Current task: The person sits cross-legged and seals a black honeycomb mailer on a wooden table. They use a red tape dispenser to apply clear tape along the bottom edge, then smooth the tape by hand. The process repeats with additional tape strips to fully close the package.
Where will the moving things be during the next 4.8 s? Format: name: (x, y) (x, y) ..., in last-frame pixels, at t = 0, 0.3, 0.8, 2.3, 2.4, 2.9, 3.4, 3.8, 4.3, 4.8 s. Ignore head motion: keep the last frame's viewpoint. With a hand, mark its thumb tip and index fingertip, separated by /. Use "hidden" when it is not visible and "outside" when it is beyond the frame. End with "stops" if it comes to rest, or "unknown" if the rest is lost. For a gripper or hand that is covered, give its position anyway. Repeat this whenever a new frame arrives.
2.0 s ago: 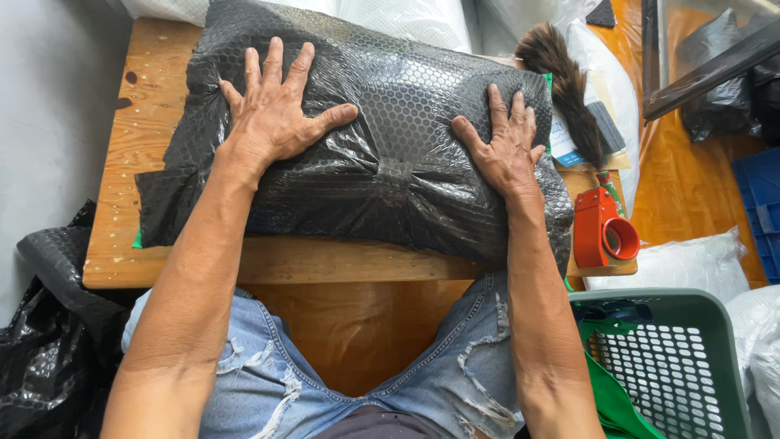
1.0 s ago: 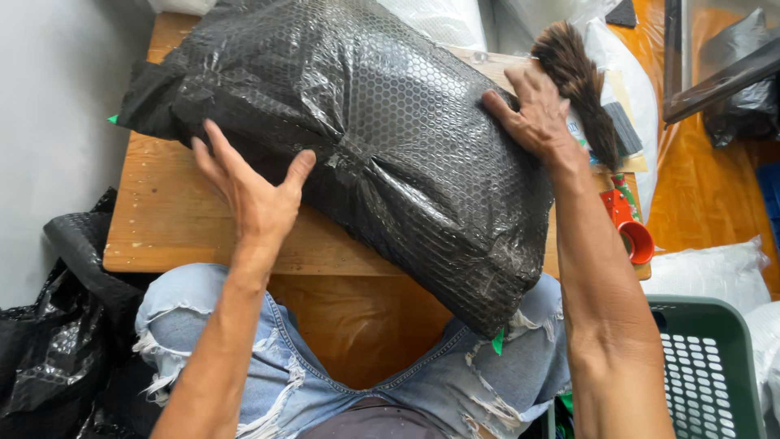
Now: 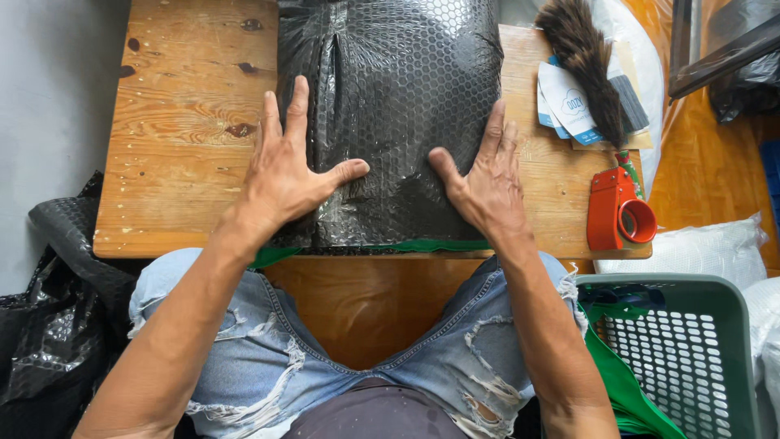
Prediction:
black bubble-wrap package: (390, 104) (393, 109) (386, 108) (380, 119) stops
left hand: (366, 167)/(298, 77) (373, 207)/(330, 109) (382, 210)/(405, 184) (383, 206)/(385, 214) (388, 210)/(387, 211) (387, 209)/(387, 215) stops
right hand: (434, 150)/(502, 102) (391, 239)/(448, 162) (387, 225)/(439, 155) (398, 243)/(391, 240) (398, 245)/(393, 243) (385, 260)/(388, 250) (404, 244)/(393, 234) (405, 243)/(395, 238) (402, 239)/(400, 240) (405, 240)/(403, 241)

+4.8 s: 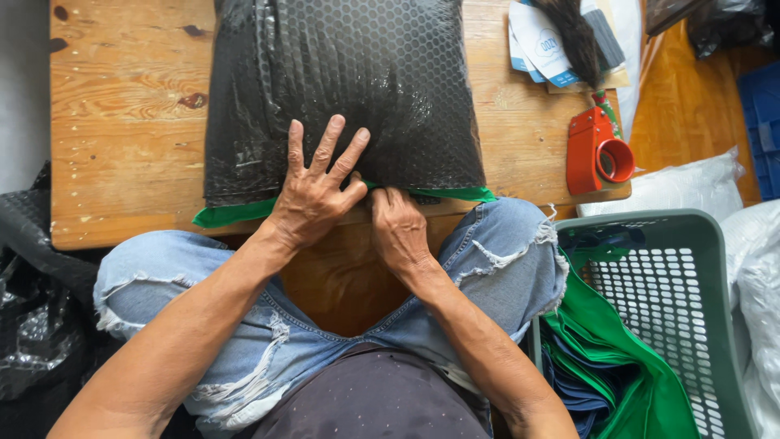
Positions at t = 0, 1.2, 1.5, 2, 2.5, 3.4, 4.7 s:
black bubble-wrap package: (341, 73) (342, 81) (340, 85) (342, 86) (341, 83) (333, 109) (333, 109)
red tape dispenser: (595, 152) (606, 150) (509, 222) (523, 261) (461, 270) (400, 289) (378, 289)
left hand: (357, 171)/(356, 180) (356, 182)/(356, 206) (362, 194)/(357, 205) (354, 181)/(352, 191) (364, 194)/(355, 197) (366, 242)/(378, 217) (347, 245)/(348, 216)
right hand: (381, 201)/(378, 202) (614, 166)/(616, 144) (522, 235)/(507, 220) (529, 282)/(528, 252) (471, 286)/(470, 258) (397, 309)/(403, 290) (370, 321)/(387, 293)

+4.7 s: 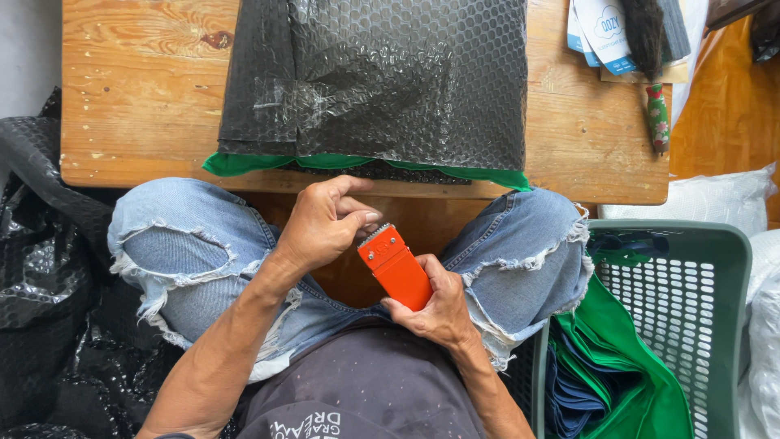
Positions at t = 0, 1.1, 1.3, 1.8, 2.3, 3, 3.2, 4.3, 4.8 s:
red tape dispenser: (396, 267) (397, 271) (397, 274) (396, 273) (394, 270) (376, 234) (374, 236) (616, 131) (607, 144)
strip of clear tape: hidden (365, 222) (365, 224) (366, 224) (367, 222) hidden hidden (432, 251) (413, 240)
left hand: (371, 218)/(374, 187) (349, 203)/(351, 178) (346, 200)/(348, 176) (348, 200)/(348, 176) (351, 200)/(352, 178) (412, 264)/(411, 242) (404, 268)/(408, 249) (401, 237)/(391, 200) (366, 212)/(377, 201)
right hand: (386, 299)/(406, 272) (390, 302)/(411, 281) (391, 307)/(410, 284) (389, 306)/(409, 284) (388, 302)/(408, 283) (383, 268)/(397, 263) (384, 270)/(393, 270) (583, 153)/(632, 149) (484, 221)/(547, 174)

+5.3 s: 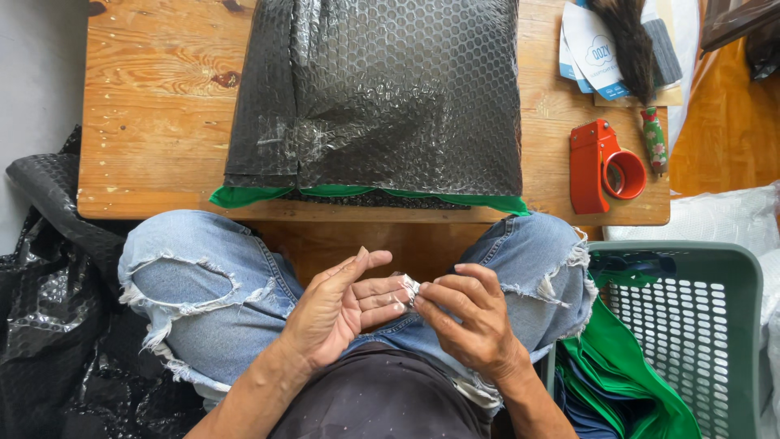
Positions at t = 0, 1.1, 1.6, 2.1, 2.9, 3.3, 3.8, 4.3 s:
strip of clear tape: (403, 293) (422, 274) (406, 290) (404, 283) (394, 284) (420, 291) (406, 254) (392, 228)
left hand: (362, 251)/(390, 258) (411, 276)/(406, 242) (406, 272)/(419, 262) (403, 292)/(409, 261) (392, 283)/(398, 255) (356, 212)/(351, 210) (364, 188)/(344, 183) (374, 185)/(355, 170)
right hand: (422, 304)/(419, 306) (431, 298)/(427, 297) (421, 301)/(414, 290) (417, 302)/(411, 277) (422, 314)/(412, 280) (439, 308)/(438, 298) (416, 275)/(416, 261) (396, 231)/(399, 216)

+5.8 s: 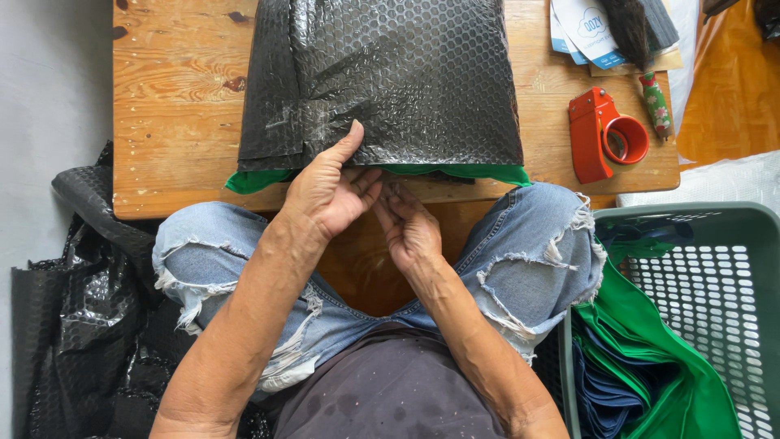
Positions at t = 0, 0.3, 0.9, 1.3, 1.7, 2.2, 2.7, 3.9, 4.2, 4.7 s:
black bubble-wrap package: (380, 67) (380, 64) (382, 65) (381, 71) (381, 75) (377, 73) (376, 79) (369, 85) (369, 80) (372, 86)
left hand: (364, 115)/(364, 133) (362, 120)/(362, 136) (365, 139)/(362, 163) (402, 169)/(397, 143) (392, 153)/(391, 159) (379, 164)/(387, 166) (373, 177)/(387, 170) (387, 167)/(387, 167) (389, 171)/(387, 169) (382, 171)/(387, 169)
right hand: (393, 198)/(395, 182) (396, 186)/(399, 172) (393, 178)/(400, 161) (393, 179)/(395, 165) (394, 184)/(394, 176) (396, 185)/(392, 172) (392, 196)/(393, 181) (421, 192)/(441, 175) (403, 169)/(394, 163) (389, 180)/(397, 168)

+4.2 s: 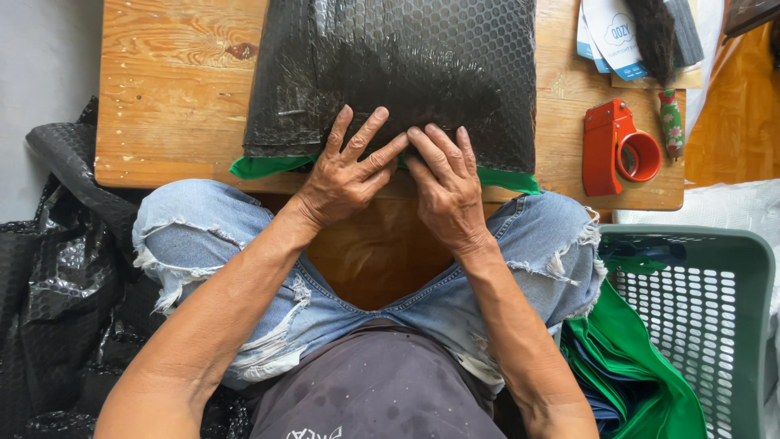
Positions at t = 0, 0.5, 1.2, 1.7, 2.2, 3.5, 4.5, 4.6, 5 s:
black bubble-wrap package: (395, 66) (396, 73) (394, 72) (392, 67) (395, 69) (394, 35) stops
left hand: (398, 165)/(396, 163) (391, 164)/(396, 162) (397, 165)/(384, 160) (398, 157)/(393, 140) (398, 156)/(405, 127) (389, 131)/(373, 99) (387, 171)/(388, 151) (382, 178)/(378, 155) (329, 124)/(382, 109)
right hand: (414, 165)/(405, 158) (396, 175)/(407, 163) (400, 169)/(407, 169) (403, 157)/(411, 157) (403, 158)/(410, 160) (402, 123)/(452, 120) (396, 118)/(458, 84) stops

